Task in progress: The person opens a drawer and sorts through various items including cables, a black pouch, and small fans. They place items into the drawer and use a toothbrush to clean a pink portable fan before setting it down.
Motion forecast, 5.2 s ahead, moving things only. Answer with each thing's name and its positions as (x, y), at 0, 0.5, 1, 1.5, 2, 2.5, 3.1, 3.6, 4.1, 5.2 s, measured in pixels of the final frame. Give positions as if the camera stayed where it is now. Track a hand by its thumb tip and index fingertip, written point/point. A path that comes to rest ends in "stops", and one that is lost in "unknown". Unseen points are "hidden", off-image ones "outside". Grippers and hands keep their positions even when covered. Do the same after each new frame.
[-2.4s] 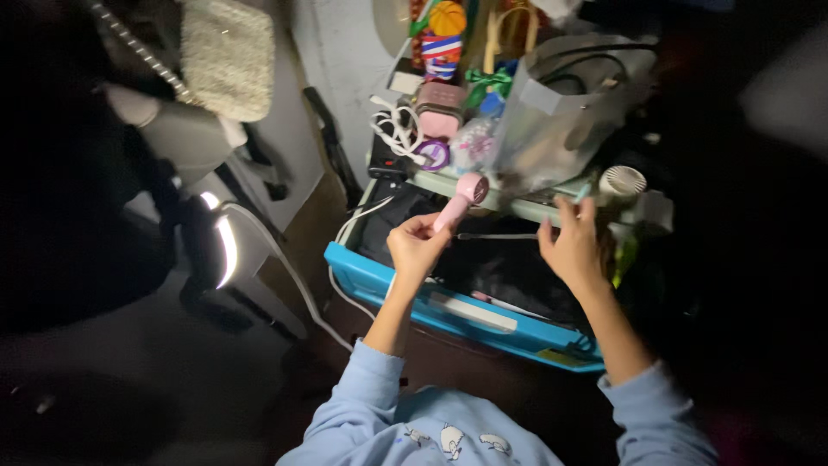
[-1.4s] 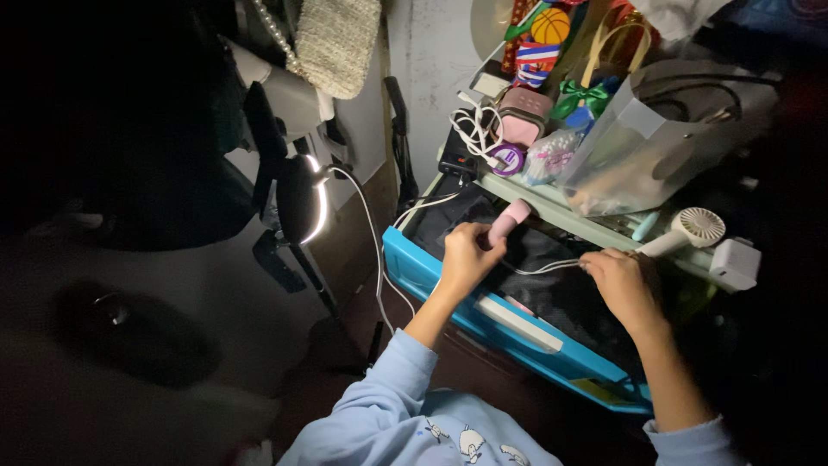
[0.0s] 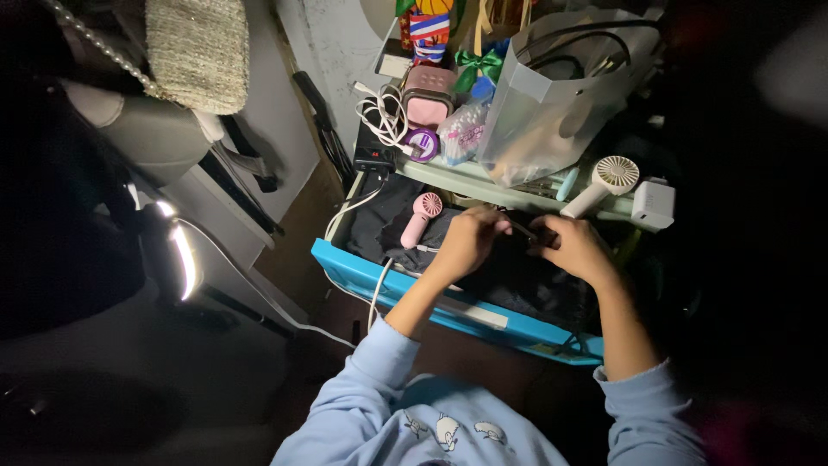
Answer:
pink portable fan: (420, 217) (420, 217) (420, 217) (420, 217) (420, 217) (420, 217) (420, 217) (420, 217) (427, 211) (434, 200)
white portable fan: (602, 184) (602, 184) (602, 184) (596, 181) (597, 181) (589, 179) (506, 215) (513, 254) (508, 269) (488, 246)
toothbrush with light blue handle: (569, 181) (569, 181) (569, 181) (569, 181) (569, 181) (569, 181) (569, 181) (569, 181) (569, 181) (599, 145)
thin grey cord: (517, 228) (517, 217) (518, 214) (514, 224) (487, 233) (504, 243) hidden hidden (462, 295) (462, 295)
left hand: (505, 225)/(504, 226) (481, 204)/(488, 216) (468, 197)/(479, 210) (468, 205)/(479, 219) (420, 208)/(421, 220) (476, 240)/(471, 231) (503, 237)/(498, 222) (508, 255)/(503, 247) (439, 229)/(423, 204) (444, 214)/(434, 200)
right hand: (532, 251)/(533, 226) (542, 246)/(553, 217) (554, 242)/(562, 234) (582, 199)/(590, 202) (562, 198)/(590, 191) (561, 212)/(586, 219) (499, 258)/(514, 242) (510, 244)/(524, 225) (509, 256)/(522, 247) (567, 167)/(603, 146)

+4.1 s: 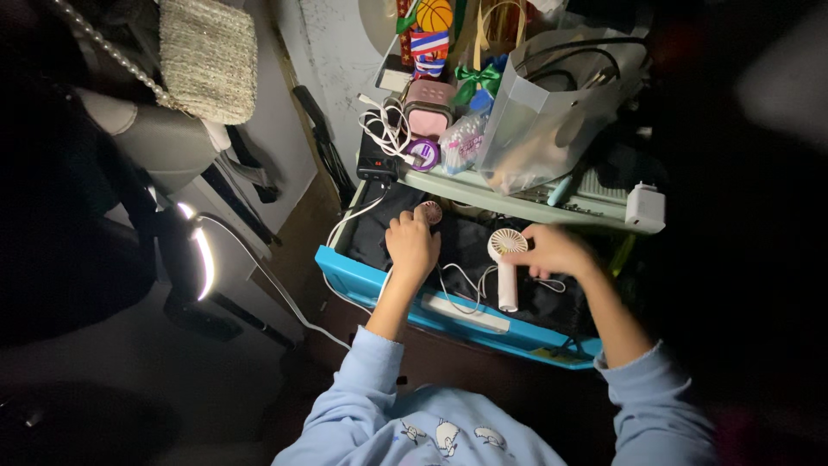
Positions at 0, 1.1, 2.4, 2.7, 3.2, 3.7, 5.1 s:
pink portable fan: (426, 217) (432, 207) (440, 206) (440, 205) (408, 203) (405, 207) (454, 227)
toothbrush with light blue handle: (560, 189) (588, 154) (471, 217) (469, 219) (463, 280) (463, 279) (594, 167)
left hand: (437, 235)/(421, 211) (442, 221)/(432, 208) (450, 230)/(438, 204) (448, 229)/(438, 203) (428, 222)/(406, 201) (422, 224)/(402, 203) (456, 242)/(447, 226)
right hand: (506, 260)/(518, 252) (558, 174)/(591, 154) (470, 220)/(468, 212) (470, 223)/(466, 217) (447, 299)/(437, 267) (448, 286)/(468, 276) (603, 175)/(602, 164)

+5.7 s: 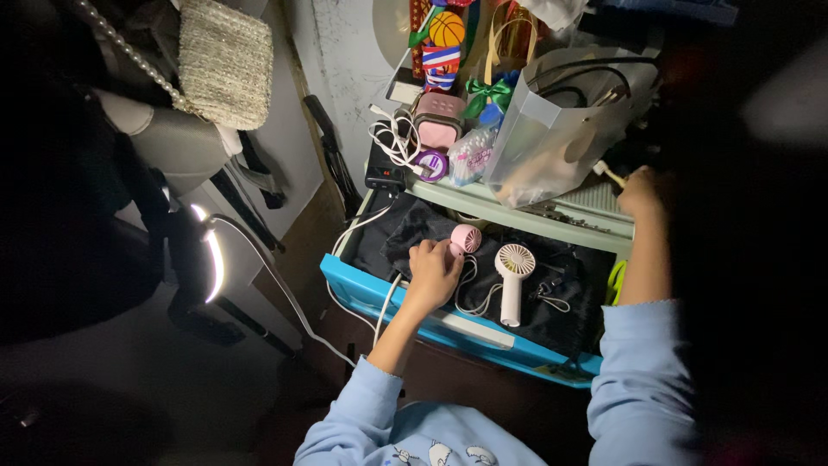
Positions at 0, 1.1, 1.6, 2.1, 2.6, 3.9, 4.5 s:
toothbrush with light blue handle: (620, 181) (670, 178) (709, 179) (746, 180) (602, 182) (532, 223) (570, 201)
black fabric pouch: hidden hidden hidden hidden (539, 232) (465, 242) (461, 233)
left hand: (460, 259)/(452, 242) (462, 258)/(454, 241) (461, 260)/(452, 243) (459, 254)/(447, 240) (455, 255)/(440, 237) (406, 230)/(426, 232) (380, 239)/(393, 223)
right hand: (628, 194)/(638, 174) (638, 191)/(649, 163) (692, 179)/(712, 143) (711, 152)/(716, 134) (564, 189)/(560, 177) (503, 231)/(517, 215) (546, 211)/(536, 204)

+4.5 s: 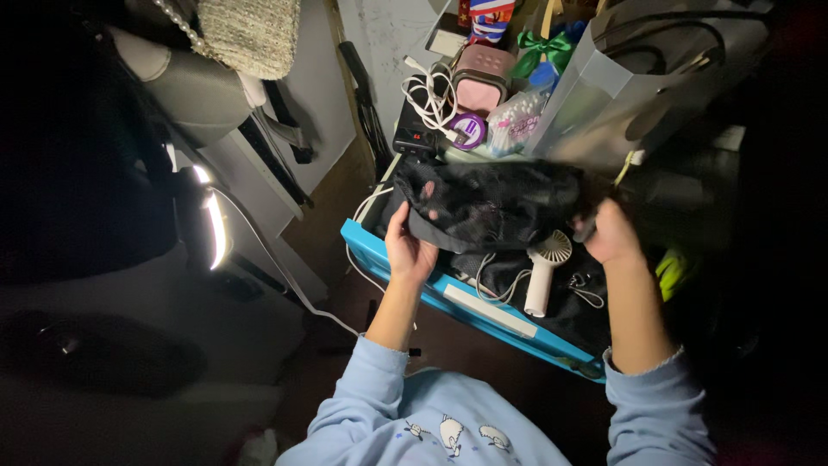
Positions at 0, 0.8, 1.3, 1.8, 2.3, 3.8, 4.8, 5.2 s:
toothbrush with light blue handle: (620, 179) (607, 203) (577, 207) (568, 212) (566, 224) (611, 214) (720, 204) (705, 184)
black fabric pouch: (492, 205) (487, 180) (484, 196) (504, 215) (504, 236) (451, 191) (637, 166) (636, 187)
left hand: (404, 205)/(419, 188) (420, 214)/(428, 218) (444, 226)/(414, 190) (480, 217)/(486, 198) (483, 217)/(492, 219) (441, 183)/(440, 166) (469, 194)/(466, 175) (459, 200)/(456, 192)
right hand: (590, 188)/(579, 179) (573, 199)/(583, 151) (544, 199)/(556, 159) (532, 211)/(527, 184) (514, 245)/(516, 210) (580, 211)/(562, 206) (666, 183)/(672, 167) (674, 162)/(725, 179)

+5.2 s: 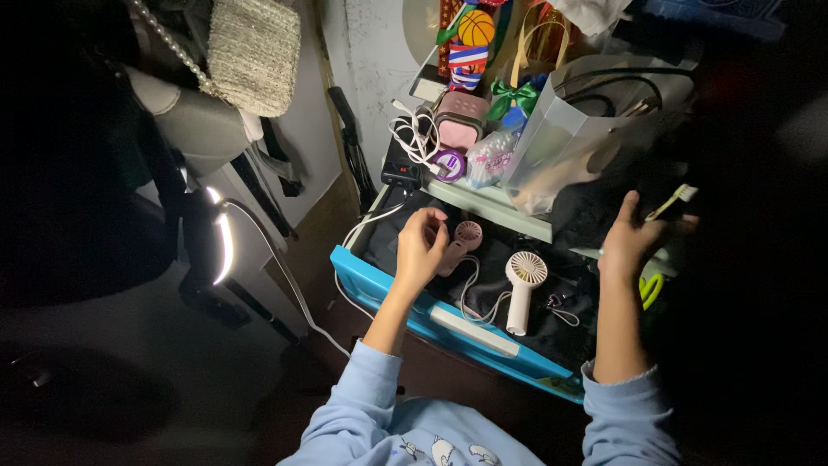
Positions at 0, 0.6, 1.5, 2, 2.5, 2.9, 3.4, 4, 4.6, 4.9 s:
pink portable fan: (461, 243) (462, 240) (454, 227) (443, 227) (450, 231) stops
toothbrush with light blue handle: (660, 210) (661, 192) (507, 238) (486, 238) (483, 238) (492, 238) stops
left hand: (444, 224)/(442, 217) (457, 241)/(445, 225) (461, 252)/(454, 231) (456, 244)/(445, 221) (450, 238)/(456, 233) (465, 253)/(455, 232) stops
right hand: (631, 190)/(676, 206) (639, 200)/(679, 179) (499, 238)/(500, 207) (478, 241)/(478, 214) (475, 241)/(479, 230) (482, 232)/(485, 225) (479, 235)/(483, 228) stops

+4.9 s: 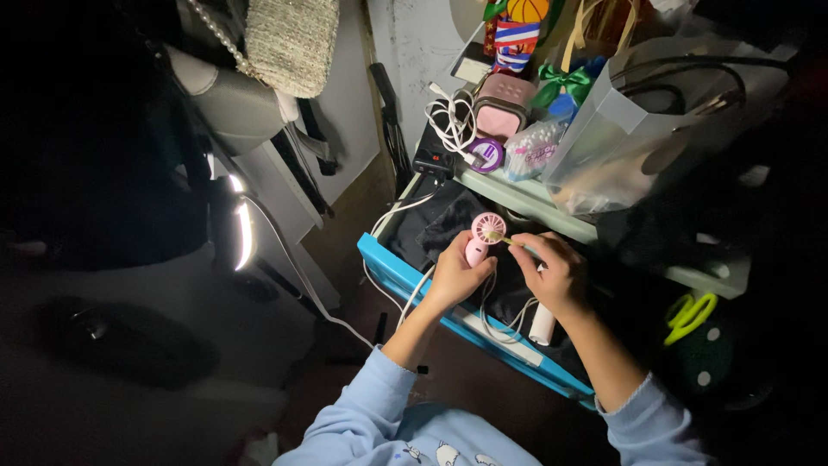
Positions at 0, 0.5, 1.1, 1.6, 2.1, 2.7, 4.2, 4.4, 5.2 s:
toothbrush with light blue handle: (525, 251) (524, 248) (522, 250) (521, 249) (526, 245) (524, 247) (543, 249) (544, 250) (535, 259)
left hand: (494, 260)/(484, 235) (496, 255)/(487, 234) (496, 257)/(486, 235) (495, 258)/(484, 235) (494, 255)/(483, 233) (487, 245)/(486, 237) (499, 257)/(488, 242) stops
right hand: (512, 247)/(517, 235) (512, 247)/(517, 235) (510, 249)/(514, 236) (509, 249)/(513, 234) (516, 247)/(520, 228) (518, 250)/(520, 230) (526, 248)/(535, 243) (528, 247)/(537, 243) (519, 260)/(526, 256)

